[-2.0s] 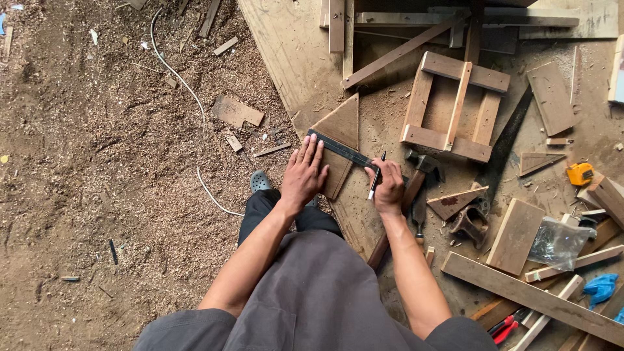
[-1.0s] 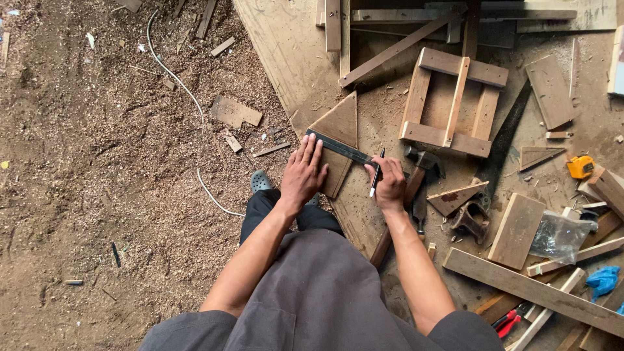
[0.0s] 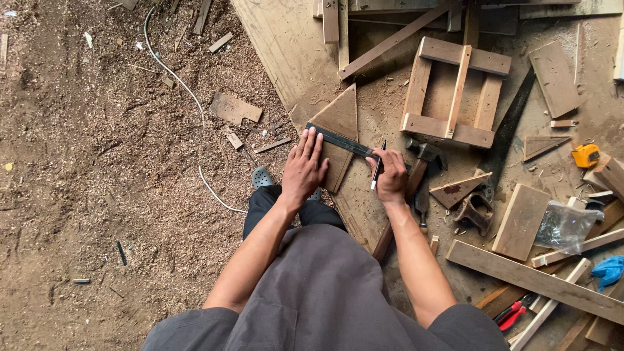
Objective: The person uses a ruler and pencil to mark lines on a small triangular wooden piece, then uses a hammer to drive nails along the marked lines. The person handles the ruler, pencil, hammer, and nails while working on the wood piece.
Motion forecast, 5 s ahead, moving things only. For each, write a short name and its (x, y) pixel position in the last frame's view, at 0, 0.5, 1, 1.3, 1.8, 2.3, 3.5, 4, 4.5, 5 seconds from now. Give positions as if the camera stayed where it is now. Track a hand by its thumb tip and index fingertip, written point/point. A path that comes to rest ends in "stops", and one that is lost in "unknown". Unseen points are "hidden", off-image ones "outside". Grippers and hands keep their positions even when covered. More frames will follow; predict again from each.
black pencil with white end: (378, 166) (378, 165) (377, 164) (374, 161) (334, 121) (339, 119) stops
right hand: (366, 158)/(373, 152) (366, 157)/(374, 152) (366, 157)/(374, 150) (365, 142)/(363, 131) (319, 122)/(321, 118) (326, 121)/(328, 118) stops

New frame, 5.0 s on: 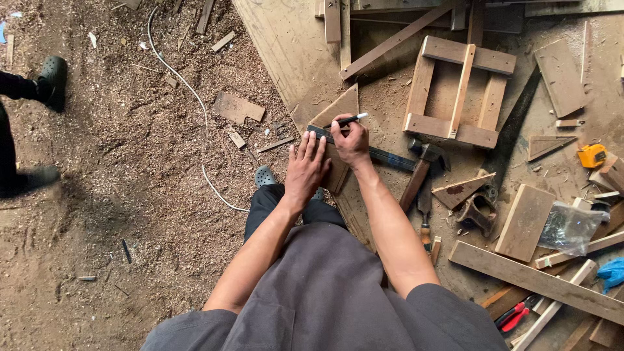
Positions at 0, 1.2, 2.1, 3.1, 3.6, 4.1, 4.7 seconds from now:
black pencil with white end: (347, 120) (339, 124) (364, 120) (387, 161) stops
right hand: (334, 121)/(334, 122) (328, 123)/(331, 121) (353, 116)/(350, 110) (373, 156)/(382, 148) (374, 156)/(377, 150) stops

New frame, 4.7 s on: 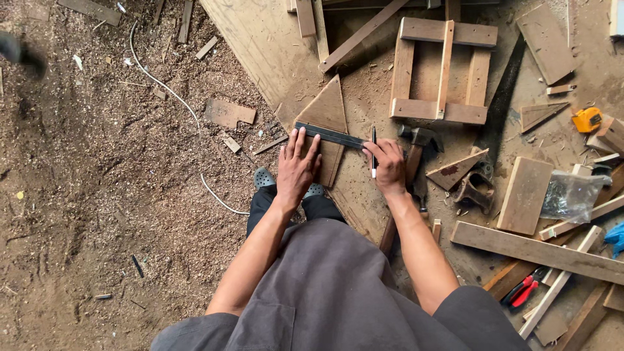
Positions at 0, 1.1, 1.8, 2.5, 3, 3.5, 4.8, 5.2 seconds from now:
black pencil with white end: (373, 152) (373, 151) (372, 151) (373, 131) (365, 135) (364, 135) (358, 136) (358, 136)
right hand: (365, 150)/(367, 143) (365, 149)/(367, 143) (363, 150)/(366, 143) (358, 132)/(358, 134) (354, 134)/(354, 132) (353, 135)/(352, 134) (346, 136)/(347, 132) (346, 137)/(347, 132)

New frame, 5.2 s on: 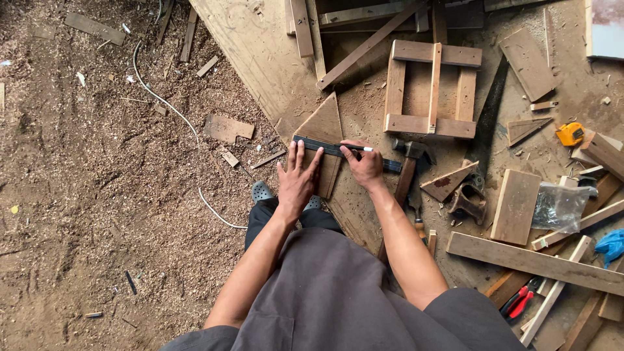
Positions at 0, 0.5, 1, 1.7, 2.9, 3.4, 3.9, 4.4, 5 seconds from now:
dark metal ruler: (346, 153) (346, 156) (347, 155) (343, 155) (355, 142) (336, 160) (334, 154) (338, 150) (339, 148)
black pencil with white end: (354, 147) (351, 143) (360, 141) (356, 166) (361, 169) (348, 170) (349, 164) stops
left hand: (314, 173)/(321, 148) (311, 174)/(322, 150) (310, 174)/(321, 150) (310, 168)/(311, 151) (302, 184)/(302, 163) (305, 185)/(302, 165) (302, 178)/(300, 147) stops
right hand: (343, 148)/(343, 143) (341, 144)/(341, 143) (346, 141)/(346, 138) (349, 162)/(353, 150) (353, 160)/(362, 152) (338, 167)/(340, 157) (341, 160)/(342, 148) stops

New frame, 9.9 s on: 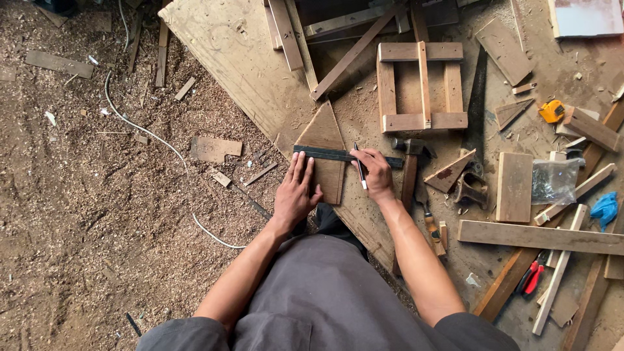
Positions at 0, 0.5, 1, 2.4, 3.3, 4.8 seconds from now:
black pencil with white end: (360, 166) (360, 166) (361, 143) (354, 142) (350, 139) (364, 187)
left hand: (317, 185)/(310, 157) (317, 184)/(310, 157) (318, 185)/(311, 156) (319, 184)/(312, 158) (318, 184)/(311, 158) (351, 174)/(353, 130)
right hand: (352, 161)/(351, 151) (352, 162)/(352, 152) (344, 142)/(343, 140) (339, 144)/(338, 146) (336, 141)/(336, 143) (362, 179)/(366, 172)

